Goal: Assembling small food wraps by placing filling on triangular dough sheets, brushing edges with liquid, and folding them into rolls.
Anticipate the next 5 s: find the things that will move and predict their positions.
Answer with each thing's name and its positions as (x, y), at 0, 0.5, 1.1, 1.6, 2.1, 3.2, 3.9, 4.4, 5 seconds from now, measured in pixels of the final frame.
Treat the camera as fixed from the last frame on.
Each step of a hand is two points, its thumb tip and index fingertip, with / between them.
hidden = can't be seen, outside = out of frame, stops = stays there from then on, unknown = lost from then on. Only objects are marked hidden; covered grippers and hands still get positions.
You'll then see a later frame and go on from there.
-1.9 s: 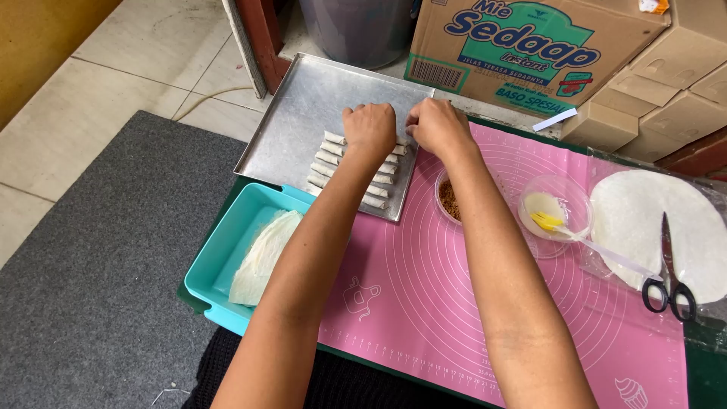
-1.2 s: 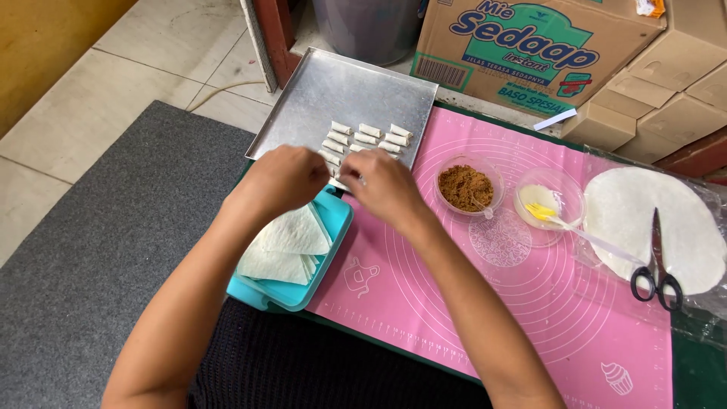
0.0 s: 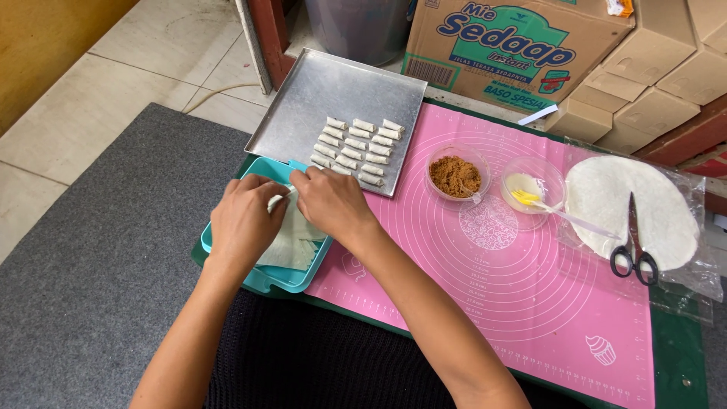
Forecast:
triangular dough sheet: (289, 222) (368, 205) (483, 234) (483, 246) (477, 249) (474, 250) stops
small clear plastic spoon: (475, 197) (475, 197) (475, 197) (475, 197) (475, 197) (475, 197) (478, 194) (474, 180) (466, 192)
left hand: (283, 202)/(283, 195) (364, 194)/(365, 182) (461, 232)/(473, 232) (469, 260)/(474, 258) (454, 262)/(459, 261) (454, 251)/(463, 243) (441, 208)/(437, 186) (432, 184)/(427, 164) (431, 181)/(427, 175)
right hand: (303, 191)/(303, 188) (386, 188)/(383, 184) (491, 224)/(488, 218) (481, 237)/(490, 212) (483, 249)/(505, 211) (485, 263)/(502, 227) (479, 201)/(489, 195) (488, 190)/(487, 189) (475, 194)/(471, 197)

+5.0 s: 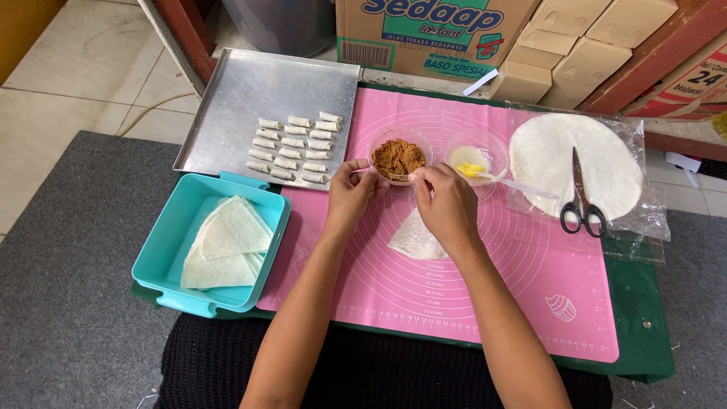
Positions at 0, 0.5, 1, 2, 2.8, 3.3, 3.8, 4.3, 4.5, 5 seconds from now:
small clear plastic spoon: (406, 177) (406, 168) (434, 182) (442, 234) (435, 235) (435, 234) (439, 242) (434, 246) (437, 242) (439, 232)
left hand: (373, 171)/(370, 165) (374, 172)/(369, 165) (378, 169)/(375, 176) (407, 227)/(414, 218) stops
right hand: (414, 178)/(413, 181) (428, 172)/(421, 179) (461, 185)/(454, 188) (464, 239)/(462, 239) (459, 241)/(456, 242) (463, 242)/(460, 244) (467, 248)/(462, 248) (457, 248)/(451, 249) (460, 245)/(454, 245) (463, 239)/(457, 238)

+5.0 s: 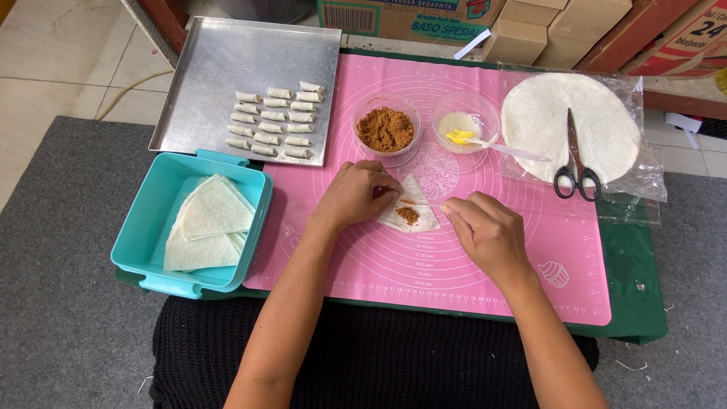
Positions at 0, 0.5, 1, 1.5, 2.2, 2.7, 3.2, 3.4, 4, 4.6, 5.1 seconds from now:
triangular dough sheet: (410, 209) (408, 208) (407, 208) (408, 209) (408, 208) (408, 207) (409, 207) (410, 208) (408, 209) (427, 221) (427, 221)
small clear plastic spoon: (425, 203) (413, 211) (419, 219) (435, 215) (433, 214) (435, 216) (439, 171) (420, 132) (394, 142) stops
yellow pastry brush with clear handle: (496, 147) (496, 147) (496, 147) (496, 147) (496, 147) (496, 147) (496, 147) (496, 147) (496, 147) (499, 148) (509, 138)
left hand: (390, 200)/(398, 193) (390, 199)/(397, 192) (389, 198)/(397, 191) (391, 202)/(396, 194) (391, 203)/(397, 194) (393, 202)/(399, 193) (393, 202)/(398, 192) (392, 203)/(398, 193) (394, 202)/(398, 194) (433, 186)/(445, 175) (448, 151)/(448, 151)
right hand: (450, 210)/(444, 209) (437, 219)/(432, 217) (443, 225)/(436, 225) (459, 210)/(451, 208) (456, 210)/(449, 210) (458, 210)/(451, 211) (471, 170)/(461, 175) (440, 135)/(440, 141) (464, 136)/(469, 124) (506, 161)/(534, 142) (517, 142)/(520, 131)

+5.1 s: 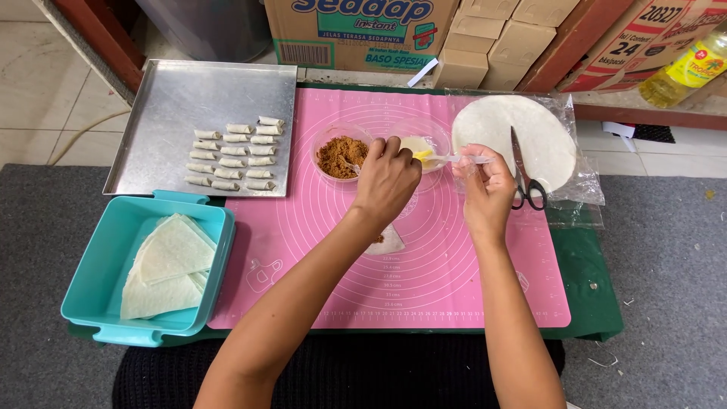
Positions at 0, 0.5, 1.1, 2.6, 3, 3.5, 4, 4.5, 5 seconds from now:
triangular dough sheet: (387, 240) (387, 240) (387, 240) (373, 230) stops
yellow pastry brush with clear handle: (453, 158) (480, 155) (480, 151) (418, 192) stops
left hand: (406, 171)/(407, 171) (406, 173)/(405, 174) (404, 176)/(403, 178) (349, 235)/(356, 226) stops
right hand: (466, 159)/(468, 149) (501, 148)/(506, 133) (529, 140)/(526, 132) (461, 183)/(459, 179) (459, 182)/(456, 180) (463, 182)/(461, 179) (459, 183)/(458, 180) (464, 182)/(463, 181) (456, 187)/(461, 179)

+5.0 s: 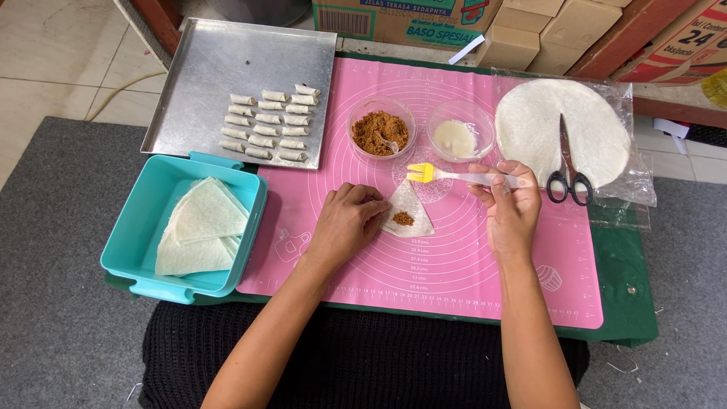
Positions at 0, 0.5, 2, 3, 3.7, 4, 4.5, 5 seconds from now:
yellow pastry brush with clear handle: (462, 176) (461, 178) (461, 179) (462, 181) (454, 181) (460, 183) (485, 174) (509, 151)
right hand: (498, 175)/(504, 167) (490, 175)/(496, 169) (492, 177)/(497, 174) (496, 177)/(503, 174) (486, 177)/(491, 175) (493, 179)/(498, 177) (528, 175)/(537, 172) (528, 148)/(540, 145)

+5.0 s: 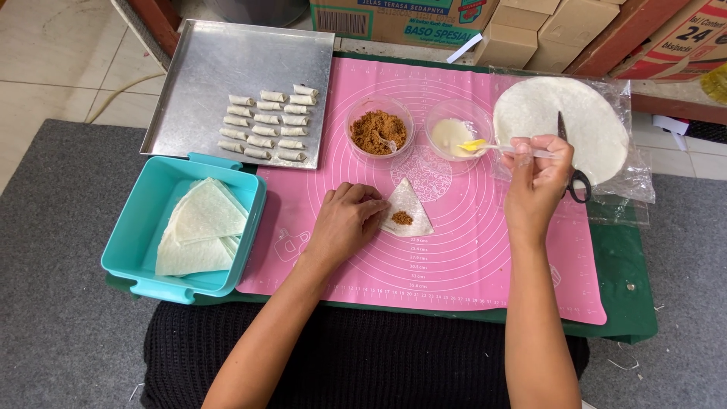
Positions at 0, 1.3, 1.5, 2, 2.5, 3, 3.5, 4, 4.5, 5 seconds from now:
left hand: (378, 214)/(386, 207) (376, 235)/(375, 226) (377, 235)/(375, 228) (371, 228)/(372, 222) (367, 223)/(362, 218) (376, 226)/(367, 226) (377, 227)/(367, 227) (384, 226)/(379, 210) (396, 225)/(398, 215) (396, 227)/(399, 209)
right hand: (526, 146)/(538, 142) (396, 243)/(394, 235) (394, 241)/(396, 237) (398, 239)/(397, 233) (394, 242)/(393, 237) (395, 243)/(390, 239) (397, 244)/(390, 238) (399, 245)/(395, 235) (409, 244)/(401, 239) (410, 244)/(402, 237)

